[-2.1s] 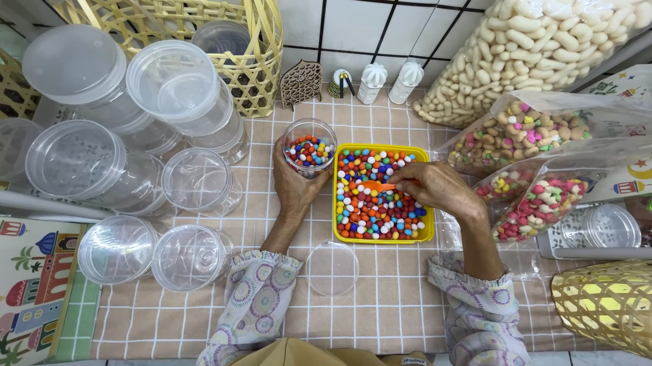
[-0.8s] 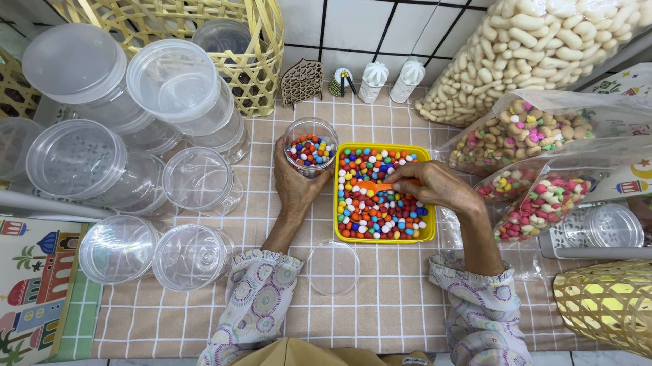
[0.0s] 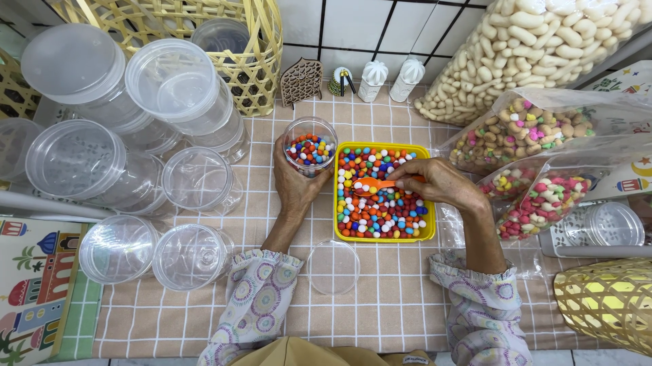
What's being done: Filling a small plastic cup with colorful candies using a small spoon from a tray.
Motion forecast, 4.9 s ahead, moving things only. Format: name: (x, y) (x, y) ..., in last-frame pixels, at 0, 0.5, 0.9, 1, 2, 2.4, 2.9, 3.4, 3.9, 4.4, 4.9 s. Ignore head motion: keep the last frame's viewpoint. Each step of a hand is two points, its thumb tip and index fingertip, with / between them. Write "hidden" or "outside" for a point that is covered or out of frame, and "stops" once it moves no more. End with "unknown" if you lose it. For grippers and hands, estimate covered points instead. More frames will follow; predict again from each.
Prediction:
small orange plastic spoon: (379, 184) (388, 173) (383, 179) (383, 180) (390, 173) (390, 172) (391, 178) (390, 176) (380, 161) (334, 145) (341, 148)
right hand: (398, 186)/(391, 183) (403, 176)/(398, 172) (400, 181)/(394, 180) (400, 182)/(394, 181) (408, 176)/(402, 175) (406, 175)/(398, 176) (405, 179)/(397, 175) (405, 179)/(397, 174) (393, 166)/(388, 162) (351, 149)/(346, 151) (358, 151)/(355, 153)

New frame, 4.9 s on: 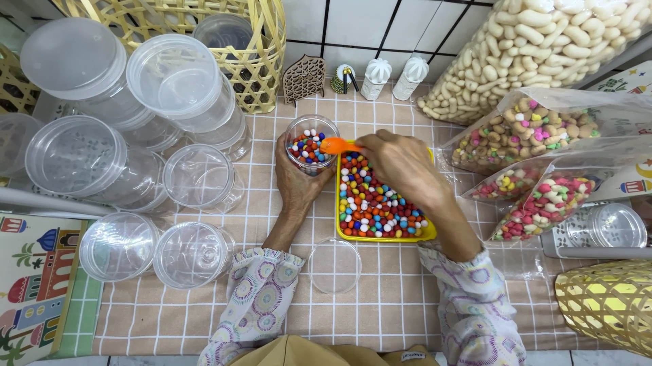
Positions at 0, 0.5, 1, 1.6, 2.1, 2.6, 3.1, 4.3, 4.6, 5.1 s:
small orange plastic spoon: (345, 146) (412, 192) (400, 188) (401, 182) (399, 182) (398, 178) (377, 156) (431, 174) (414, 187) (398, 185)
right hand: (363, 149)/(359, 151) (433, 198)/(430, 205) (412, 191)/(407, 187) (414, 184)/(408, 180) (417, 186)/(409, 183) (414, 182)/(405, 178) (394, 163)/(386, 157) (455, 186)/(450, 187) (431, 192)/(428, 197) (412, 186)/(406, 185)

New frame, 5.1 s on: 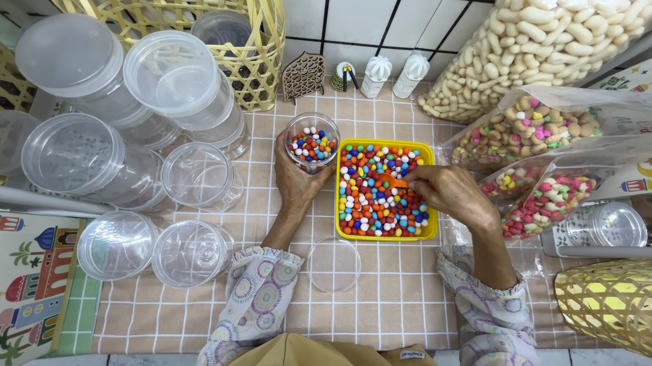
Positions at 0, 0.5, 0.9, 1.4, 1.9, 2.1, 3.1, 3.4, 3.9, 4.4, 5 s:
small orange plastic spoon: (397, 183) (394, 180) (397, 179) (393, 182) (393, 182) (394, 180) (327, 134) (320, 131) (385, 160) (395, 182) (398, 176)
right hand: (412, 184)/(406, 183) (409, 184)/(402, 180) (411, 183)/(405, 179) (404, 188)/(398, 182) (405, 186)/(398, 181) (405, 185)/(400, 179) (348, 148)/(334, 140) (346, 148)/(334, 139) (408, 165)/(401, 167) (406, 185)/(401, 183) (411, 183)/(405, 176)

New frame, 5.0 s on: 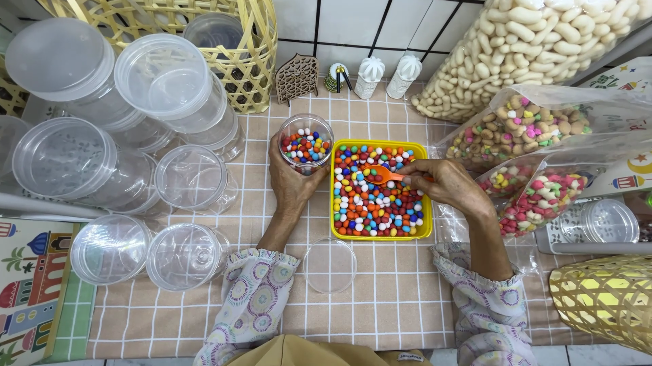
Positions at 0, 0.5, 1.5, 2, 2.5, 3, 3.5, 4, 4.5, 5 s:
small orange plastic spoon: (391, 176) (381, 177) (382, 178) (380, 176) (398, 181) (388, 184) (383, 191) (391, 181) (392, 177) (388, 166)
right hand: (404, 183)/(399, 176) (392, 182)/(386, 177) (396, 183)/(389, 177) (394, 181)/(387, 175) (412, 186)/(407, 182) (402, 186)/(395, 185) (396, 193)/(389, 192) (405, 185)/(399, 181) (405, 181)/(399, 177) (402, 172)/(396, 167)

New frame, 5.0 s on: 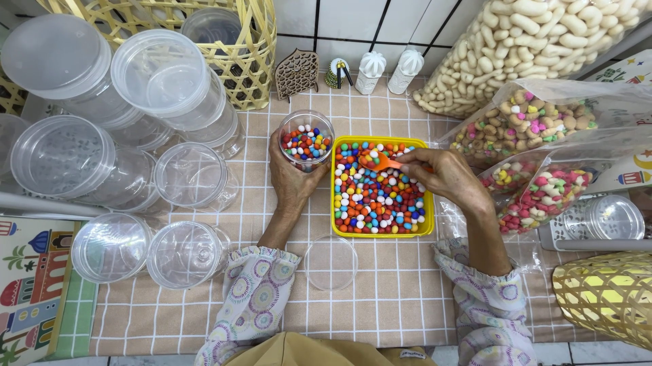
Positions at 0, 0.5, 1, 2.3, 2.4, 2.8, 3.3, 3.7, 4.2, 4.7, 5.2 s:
small orange plastic spoon: (389, 163) (329, 134) (394, 165) (388, 175) (389, 174) (385, 163) (388, 185) (392, 181) (386, 163) (319, 133) (409, 156)
right hand: (404, 169)/(397, 163) (352, 147)/(338, 138) (414, 177)/(406, 166) (396, 178)/(393, 173) (396, 178)/(393, 173) (402, 166)/(396, 167) (398, 188)/(392, 186) (401, 184)/(396, 180) (395, 168)/(389, 160) (343, 142)/(331, 137) (435, 164)/(423, 161)

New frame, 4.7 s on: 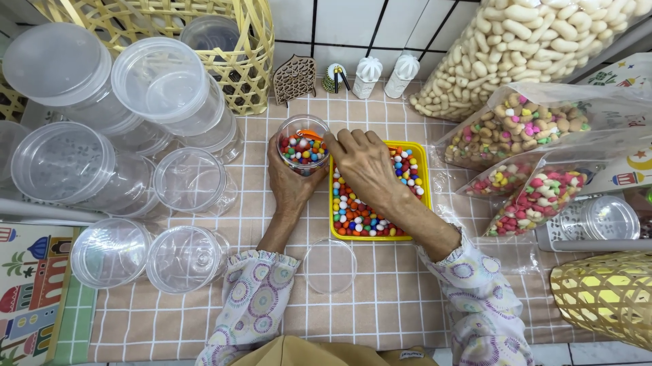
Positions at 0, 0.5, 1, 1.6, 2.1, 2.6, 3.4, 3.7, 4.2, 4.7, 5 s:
small orange plastic spoon: (317, 136) (406, 158) (408, 205) (382, 190) (391, 184) (384, 187) (389, 182) (388, 178) (352, 147) (322, 132) (389, 147)
right hand: (341, 145)/(329, 140) (431, 166)/(420, 163) (423, 204)/(420, 215) (391, 189)/(389, 190) (403, 187)/(396, 181) (396, 190)/(388, 187) (398, 185)/(388, 178) (397, 182)/(387, 173) (365, 153)/(358, 145) (343, 143)/(339, 142) (415, 157)/(404, 157)

